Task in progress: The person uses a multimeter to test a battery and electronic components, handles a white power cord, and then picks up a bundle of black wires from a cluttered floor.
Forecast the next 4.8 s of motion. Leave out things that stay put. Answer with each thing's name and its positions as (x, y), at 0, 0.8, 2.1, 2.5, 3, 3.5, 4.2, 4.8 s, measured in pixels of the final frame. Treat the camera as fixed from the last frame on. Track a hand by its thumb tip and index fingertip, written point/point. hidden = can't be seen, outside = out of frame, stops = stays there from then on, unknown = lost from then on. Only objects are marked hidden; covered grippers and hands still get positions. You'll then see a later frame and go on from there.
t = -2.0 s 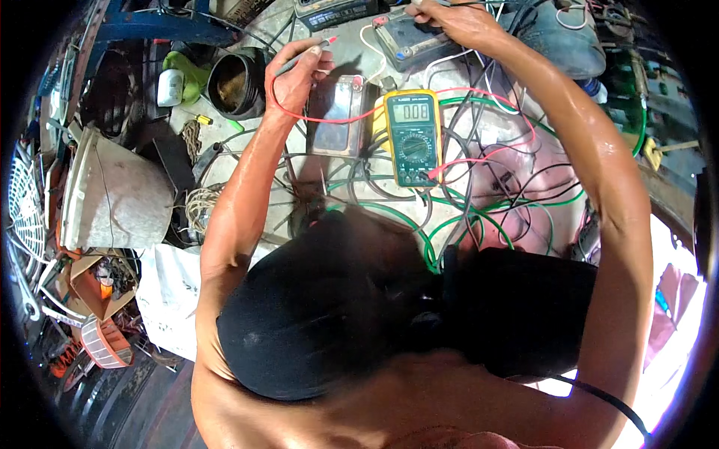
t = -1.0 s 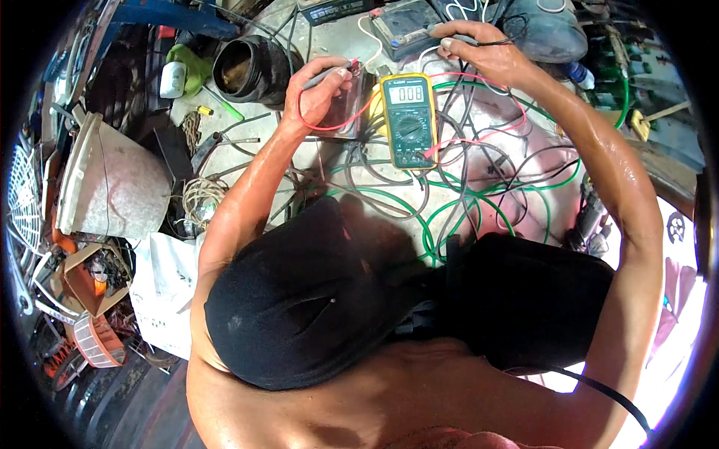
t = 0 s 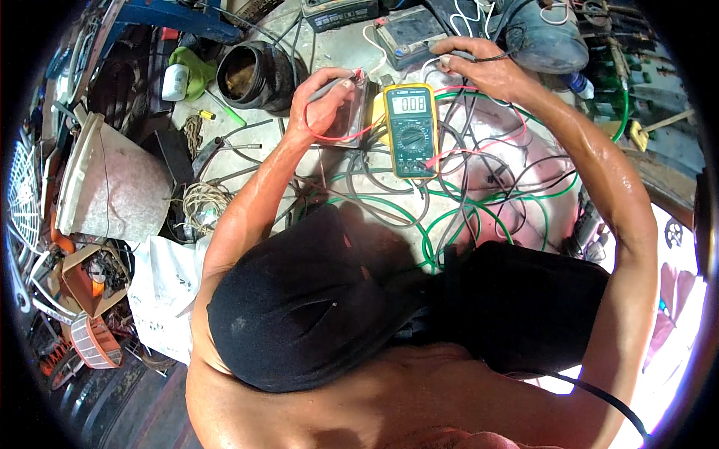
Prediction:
yellow and green multimeter: (411, 130) (411, 130) (424, 126) (422, 122) (415, 124) (412, 124) (405, 112) (410, 114)
test probe with red lead: (329, 86) (328, 88) (363, 99) (365, 100) (363, 103) (363, 104) (350, 97) (355, 100)
test probe with black lead: (457, 54) (453, 63) (469, 60) (468, 54) (464, 54) (464, 55) (457, 89) (460, 91)
left hand: (348, 85)/(351, 76) (348, 84)/(352, 77) (386, 101)/(393, 92) (392, 108)/(392, 88) (387, 112)/(385, 91) (390, 117)/(385, 90) (378, 107)/(373, 81) (383, 112)/(378, 83)
right hand: (445, 59)/(436, 52) (443, 70)/(432, 62) (450, 81)/(436, 56) (446, 70)/(434, 49) (440, 65)/(429, 50) (440, 68)/(431, 51) (432, 103)/(427, 75) (435, 105)/(429, 78)

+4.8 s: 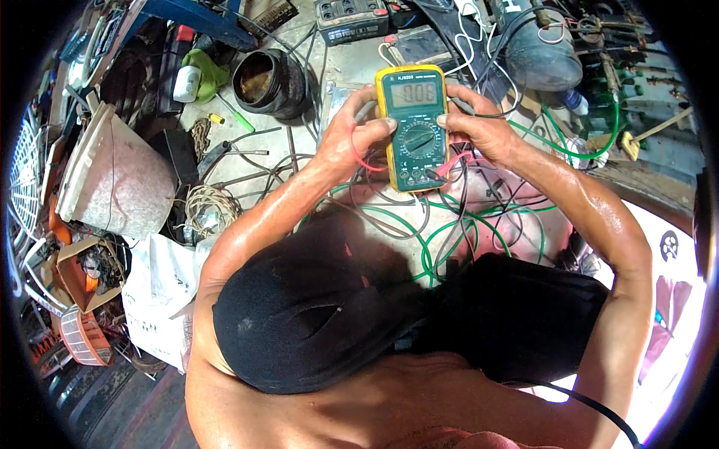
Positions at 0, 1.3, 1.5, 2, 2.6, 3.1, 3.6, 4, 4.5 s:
right hand: (439, 118)/(433, 94) (438, 124)/(435, 105) (436, 122)/(433, 103) (441, 121)/(435, 107) (438, 119)/(433, 108) (438, 123)/(432, 124) (437, 119)/(430, 108) stops

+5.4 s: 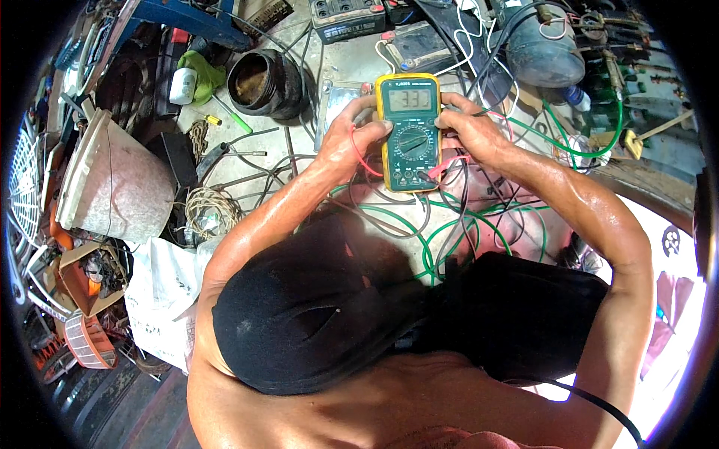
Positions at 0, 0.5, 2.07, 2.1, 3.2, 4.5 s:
test probe with red lead: (363, 116) (363, 116) (364, 118) (364, 118) (364, 118) (345, 112)
left hand: (389, 124)/(384, 102) (388, 125)/(384, 105) (388, 132)/(383, 110) (387, 132)/(382, 111) (386, 134)/(381, 109) (354, 108)/(366, 99)

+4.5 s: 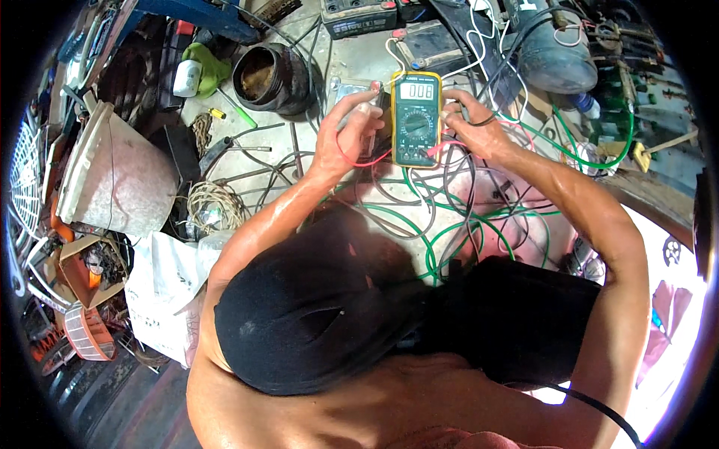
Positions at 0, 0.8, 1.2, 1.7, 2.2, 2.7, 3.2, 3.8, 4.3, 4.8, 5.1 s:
test probe with red lead: (353, 111) (314, 121) stops
test probe with black lead: (458, 109) (412, 129) (411, 128) (407, 128) (400, 125) stops
left hand: (362, 107)/(375, 98) (320, 113)/(323, 101) stops
right hand: (444, 116)/(444, 97) (417, 143)/(399, 112) (415, 144)/(397, 110) (411, 140)/(393, 108) (405, 137)/(390, 106) (404, 139)/(391, 107) stops

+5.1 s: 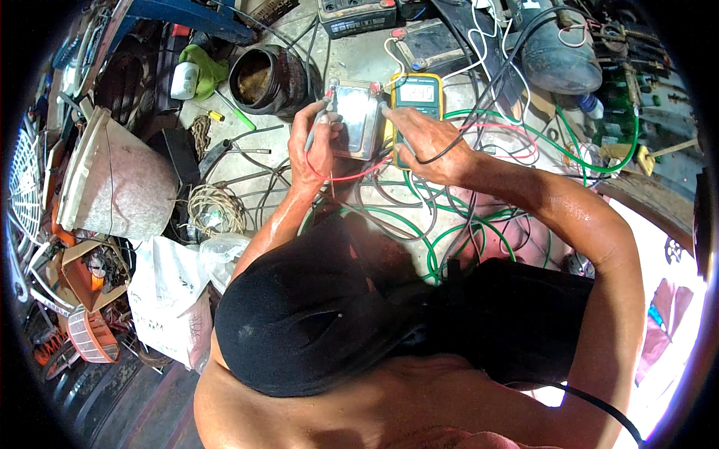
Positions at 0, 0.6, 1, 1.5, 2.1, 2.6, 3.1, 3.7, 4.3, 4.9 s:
test probe with red lead: (317, 125) (317, 124) (317, 124) (318, 124) (318, 124) (314, 107) (360, 49) stops
test probe with black lead: (399, 131) (398, 132) (398, 132) (399, 132) (398, 132) (430, 120) (459, 107) (463, 107) (455, 102) (455, 99)
left hand: (322, 117)/(324, 105) (321, 117)/(324, 105) (322, 117)/(324, 105) (322, 117)/(324, 104) (323, 117)/(325, 104) (328, 94)/(330, 80) (376, 44)/(379, 38) stops
right hand: (407, 147)/(390, 111) (407, 148)/(389, 110) (406, 148)/(389, 111) (405, 148)/(389, 111) (404, 149)/(388, 111) (429, 132)/(416, 94) (456, 115)/(450, 81) (461, 119)/(453, 83) (452, 110)/(443, 77) (455, 109)/(441, 78)

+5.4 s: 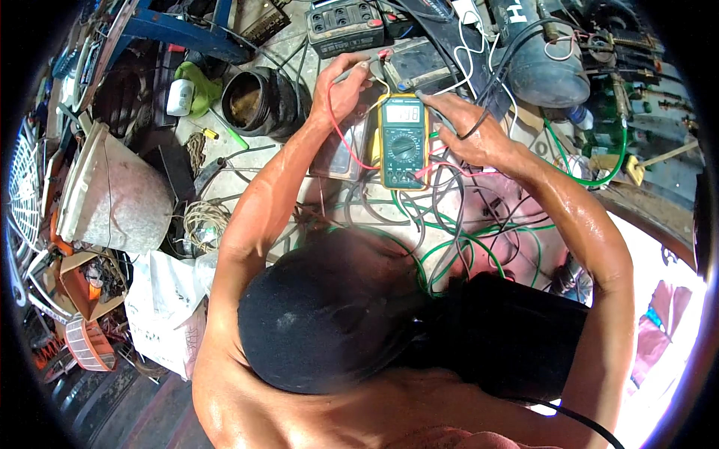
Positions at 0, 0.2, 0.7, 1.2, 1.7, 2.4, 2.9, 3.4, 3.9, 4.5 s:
test probe with red lead: (353, 70) (353, 70) (352, 70) (353, 70) (353, 70) (351, 44) stops
test probe with black lead: (440, 118) (442, 118) (440, 118) (441, 117) (441, 115) (419, 53) (396, 29) (390, 19) (387, 18) hidden
left hand: (364, 65)/(368, 61) (365, 65)/(369, 61) (365, 65)/(370, 61) (366, 64)/(370, 60) (364, 64)/(368, 60) (363, 45)/(363, 34) stops
right hand: (442, 126)/(428, 96) (443, 127)/(427, 96) (443, 127)/(428, 96) (443, 128)/(428, 97) (443, 126)/(428, 96) (417, 61)/(407, 35) (391, 33)/(381, 12) (388, 24)/(377, 3) (388, 23)/(376, 3) unknown

